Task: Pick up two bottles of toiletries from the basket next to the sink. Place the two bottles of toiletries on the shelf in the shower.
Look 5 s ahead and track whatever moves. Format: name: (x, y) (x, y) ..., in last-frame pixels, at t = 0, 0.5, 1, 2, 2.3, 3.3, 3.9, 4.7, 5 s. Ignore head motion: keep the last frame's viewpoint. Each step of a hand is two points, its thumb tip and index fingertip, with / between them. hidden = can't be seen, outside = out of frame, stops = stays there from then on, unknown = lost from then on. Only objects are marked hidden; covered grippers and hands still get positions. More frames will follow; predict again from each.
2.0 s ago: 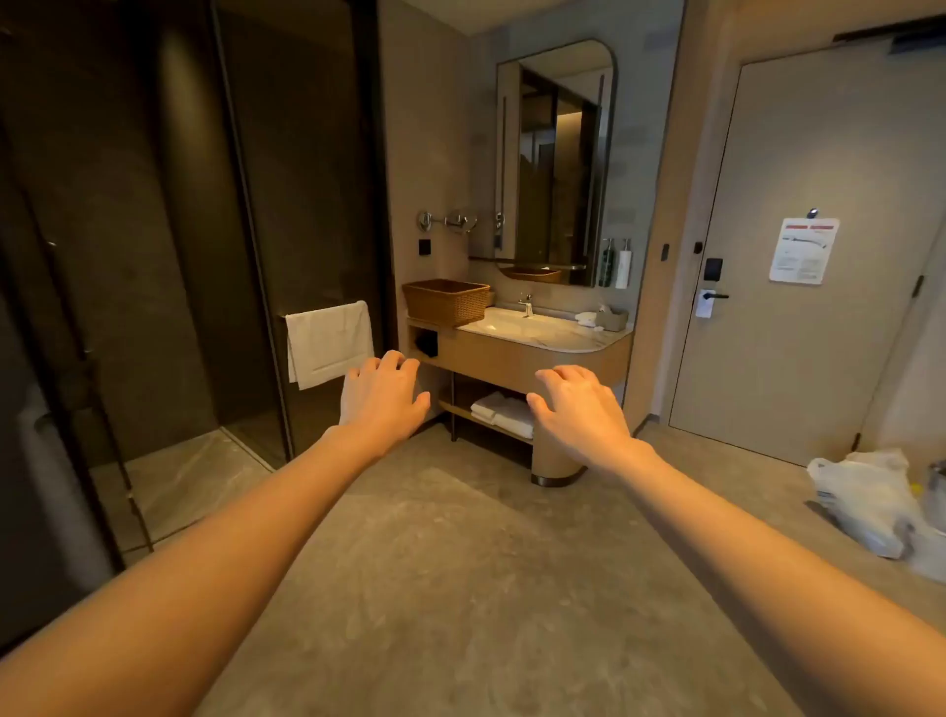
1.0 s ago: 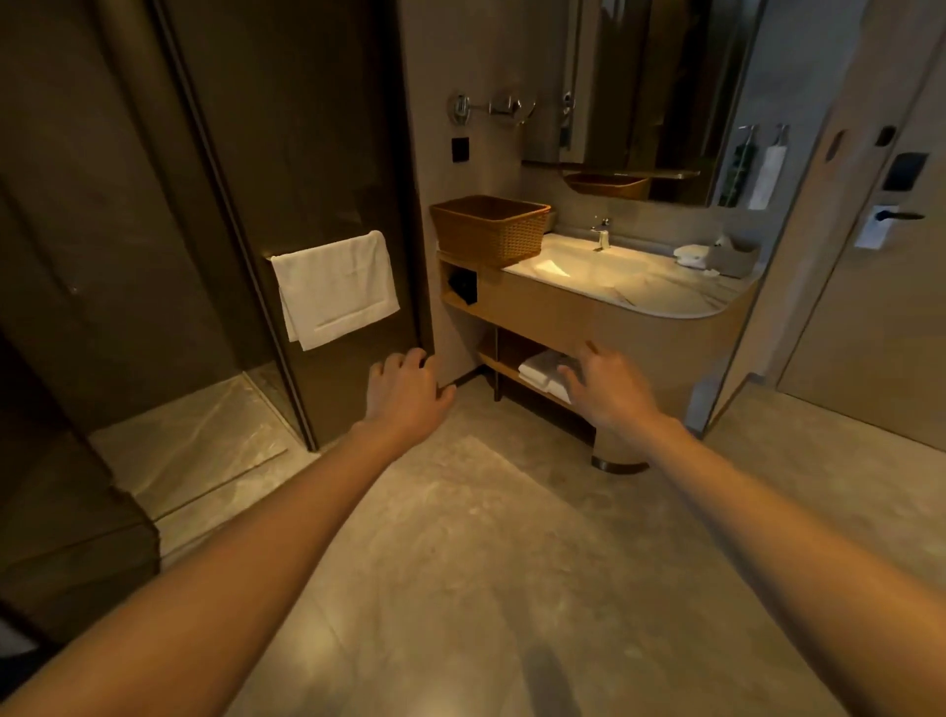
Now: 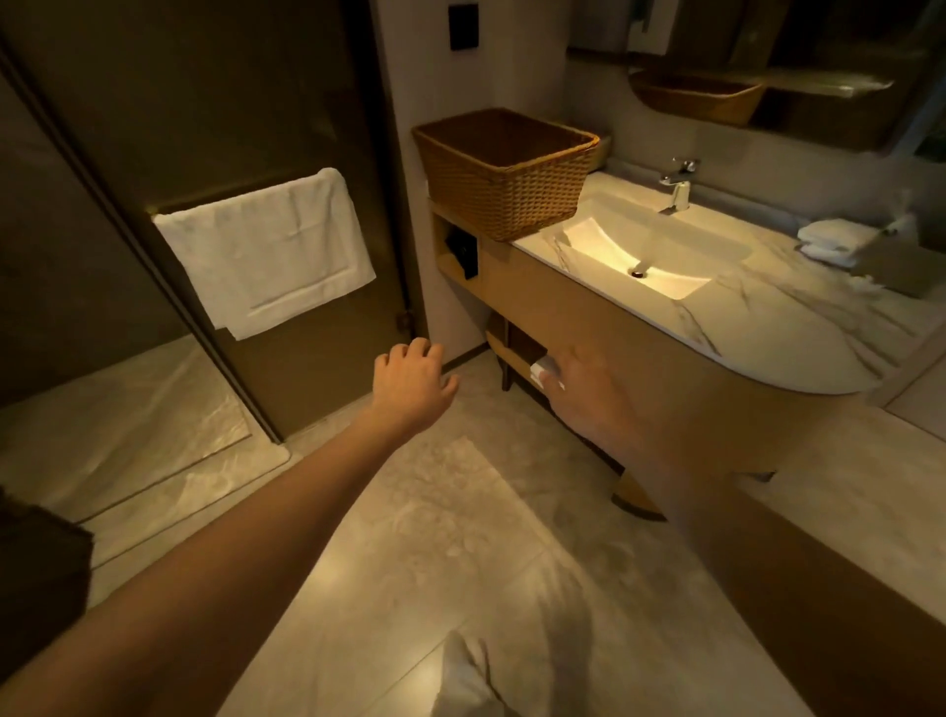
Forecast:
dark green body cleanser pump bottle: hidden hidden hidden (495, 198) (495, 198) (464, 127) (463, 20) (222, 123) (78, 186)
dark green body cleanser pump bottle: hidden hidden hidden (508, 189) (508, 189) (501, 191) (486, 47) (285, 71) (151, 125)
left hand: (457, 371)/(440, 351) (456, 243)/(441, 229) (447, 170)/(432, 160) (490, 160)/(477, 165) (497, 179)/(480, 185) (471, 119)/(452, 101) (457, 14)/outside (208, 94)/(134, 51) (58, 150)/outside
right hand: (545, 370)/(549, 357) (520, 235)/(526, 231) (496, 138)/(496, 129) (507, 149)/(505, 139) (510, 154)/(509, 144) (481, 184)/(490, 179) (469, 39)/(474, 21) (251, 77)/(230, 37) (112, 131)/(92, 86)

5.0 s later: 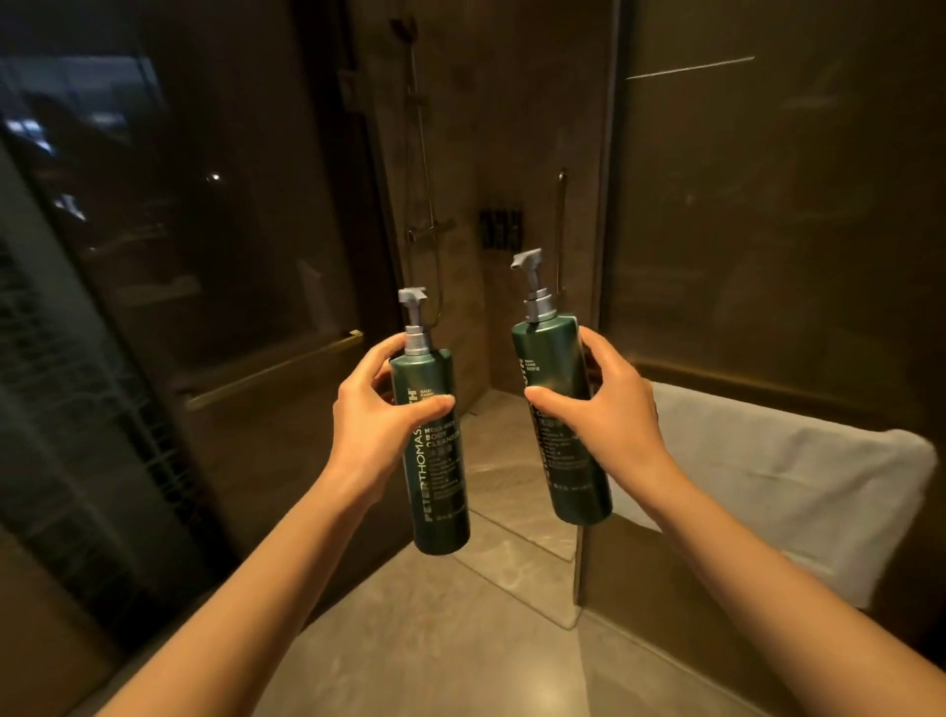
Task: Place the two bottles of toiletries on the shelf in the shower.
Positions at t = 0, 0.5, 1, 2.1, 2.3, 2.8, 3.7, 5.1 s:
dark green body cleanser pump bottle: (430, 441) (390, 395) (396, 315) (445, 233) (434, 211) (385, 175) (360, 181) (341, 184)
dark green body cleanser pump bottle: (560, 409) (458, 371) (438, 299) (471, 226) (458, 207) (406, 171) (373, 180) (354, 182)
left hand: (450, 395)/(411, 327) (403, 368)/(380, 329) (405, 300)/(386, 274) (448, 226)/(431, 214) (436, 203)/(418, 188) (388, 162)/(371, 142) (362, 174)/(344, 153) (354, 200)/(334, 186)
right hand: (525, 388)/(562, 324) (439, 361)/(462, 326) (425, 295)/(441, 273) (463, 225)/(469, 213) (450, 206)/(452, 193) (399, 165)/(397, 149) (366, 175)/(363, 158) (359, 192)/(353, 183)

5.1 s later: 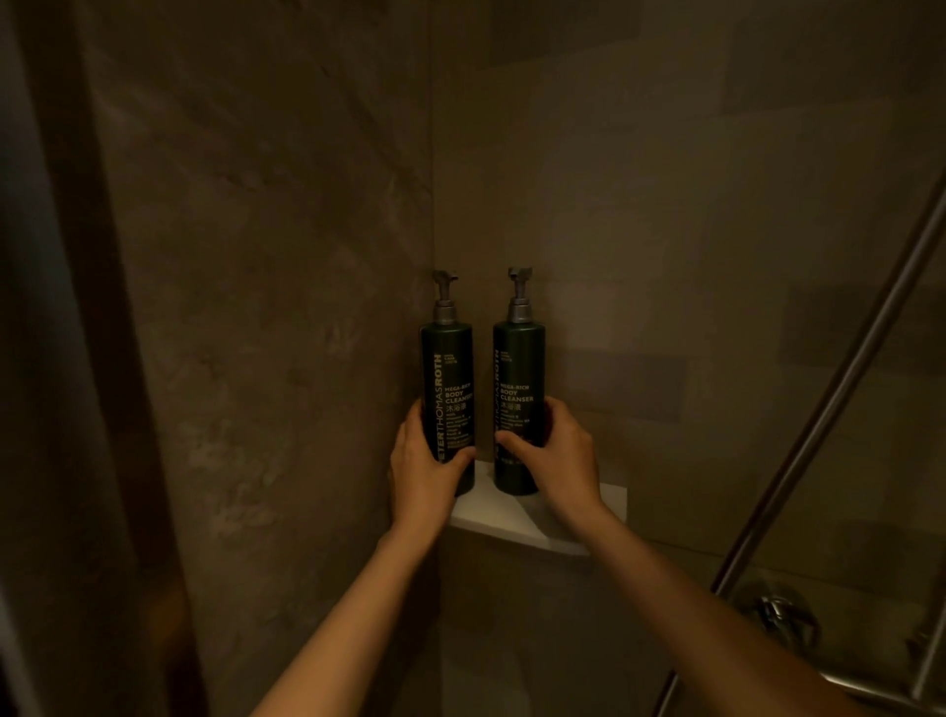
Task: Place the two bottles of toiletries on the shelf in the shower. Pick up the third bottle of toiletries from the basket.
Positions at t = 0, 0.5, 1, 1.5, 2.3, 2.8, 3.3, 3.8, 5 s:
left hand: (474, 450)/(429, 395) (472, 521)/(435, 463) outside outside unknown
right hand: (499, 434)/(532, 396) (543, 470)/(548, 427) outside/(507, 693) outside unknown

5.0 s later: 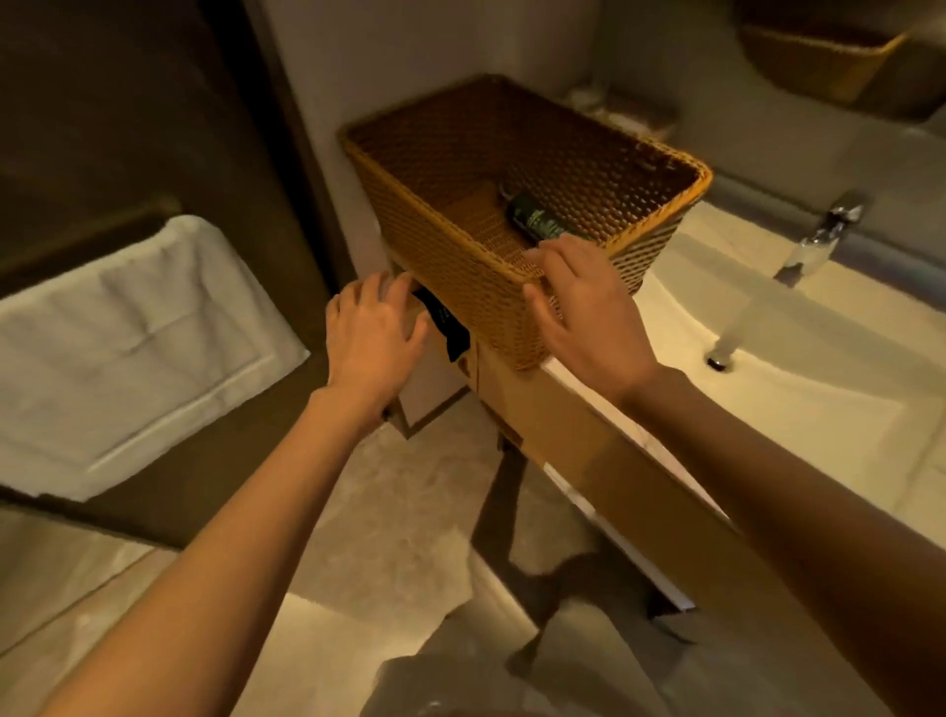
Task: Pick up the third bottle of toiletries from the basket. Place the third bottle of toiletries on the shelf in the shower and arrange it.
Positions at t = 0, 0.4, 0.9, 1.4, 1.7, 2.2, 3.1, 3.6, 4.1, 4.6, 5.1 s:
dark green shampoo pump bottle: (544, 225) (544, 225) (544, 225) (534, 213) (489, 73) outside hidden hidden hidden hidden outside
left hand: (423, 312)/(404, 273) (473, 200)/(445, 168) (456, 167)/(438, 141) (456, 166)/(441, 146) (456, 146)/(438, 137) (286, 240)/(320, 228) unknown
right hand: (530, 282)/(529, 252) (540, 170)/(539, 143) (501, 200)/(508, 174) (505, 215)/(524, 204) (450, 97)/(459, 58) (239, 42)/outside unknown

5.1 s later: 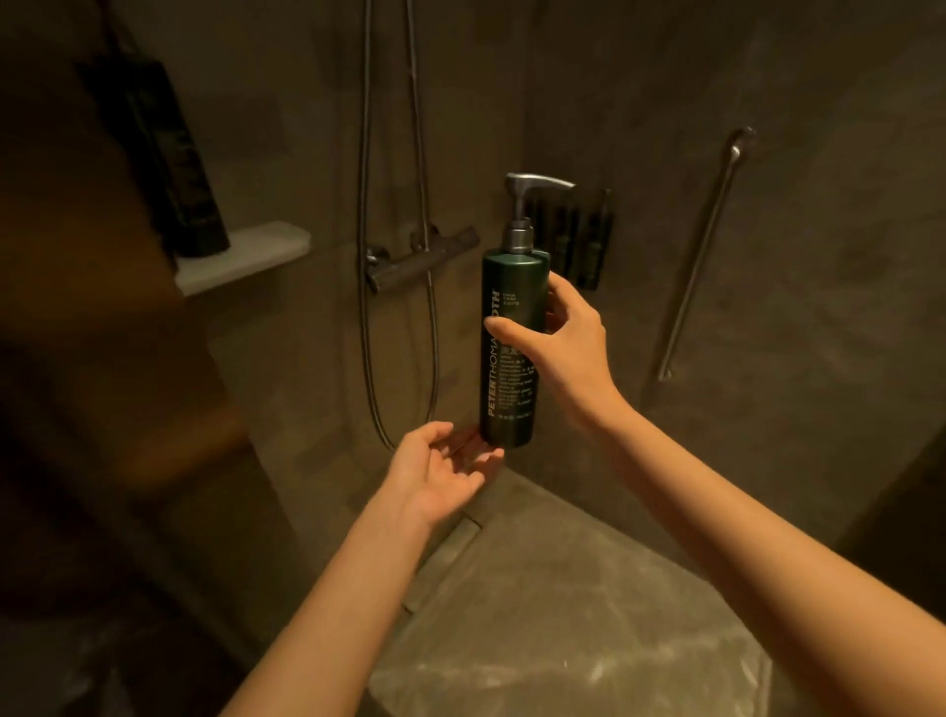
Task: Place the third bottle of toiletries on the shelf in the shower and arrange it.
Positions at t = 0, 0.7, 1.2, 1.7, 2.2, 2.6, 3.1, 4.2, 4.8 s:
dark green body cleanser pump bottle: (130, 160) (130, 160) (130, 160) (130, 160) (130, 160) (106, 162) (84, 165) (88, 160) (94, 160)
dark green shampoo pump bottle: (511, 334) (304, 111) (243, 148) stops
left hand: (462, 429)/(479, 430) (290, 203)/(287, 202) (286, 207)/(237, 187) (273, 207)/(228, 181) (174, 180)/(96, 121) (155, 185)/(23, 119) (144, 190)/(22, 138) (125, 189)/(35, 144) (199, 152)/(109, 96)
right hand: (488, 321)/(522, 272) (286, 85)/(291, 44) (230, 122)/(226, 85) (253, 143)/(243, 101) (191, 162)/(184, 86) (149, 163)/(177, 87) (152, 175)/(170, 106) (157, 170)/(175, 115) (231, 135)/(251, 78)

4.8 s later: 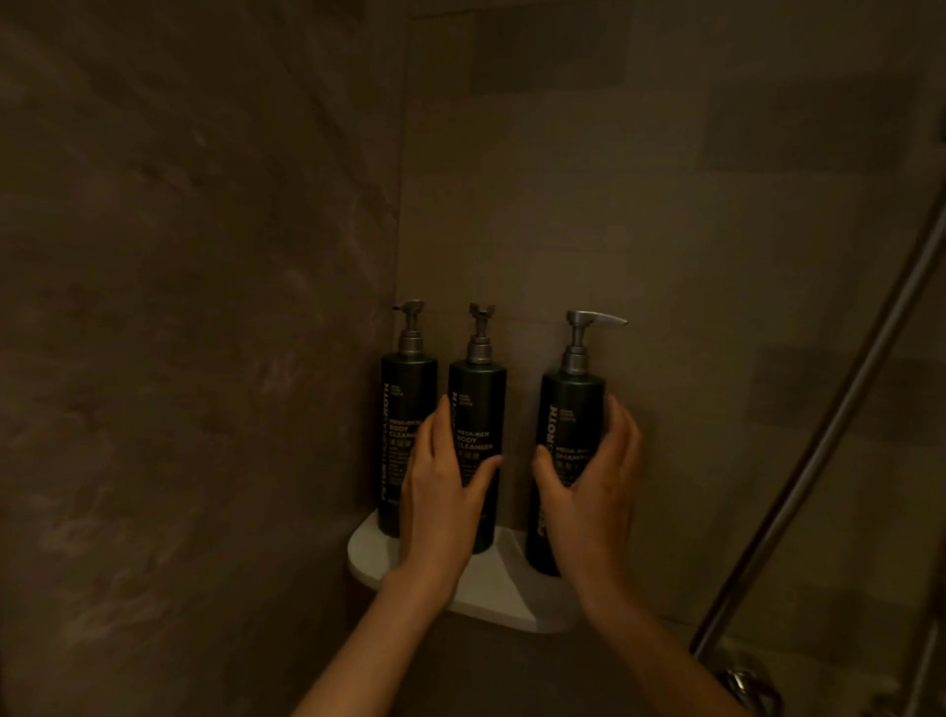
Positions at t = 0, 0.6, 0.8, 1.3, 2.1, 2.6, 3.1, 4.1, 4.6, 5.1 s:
left hand: (497, 452)/(445, 390) (508, 459)/(456, 399) (509, 462)/(462, 403) (512, 466)/(468, 406) (505, 467)/(459, 406) (504, 470)/(456, 404) (489, 461)/(444, 403) (421, 461)/(375, 402) stops
right hand: (540, 447)/(606, 393) (535, 450)/(571, 414) (536, 454)/(570, 411) (532, 462)/(576, 413) (522, 468)/(578, 432) (527, 472)/(582, 427) (541, 459)/(607, 414) (452, 471)/(510, 420) (453, 472)/(509, 417) (461, 465)/(513, 414)

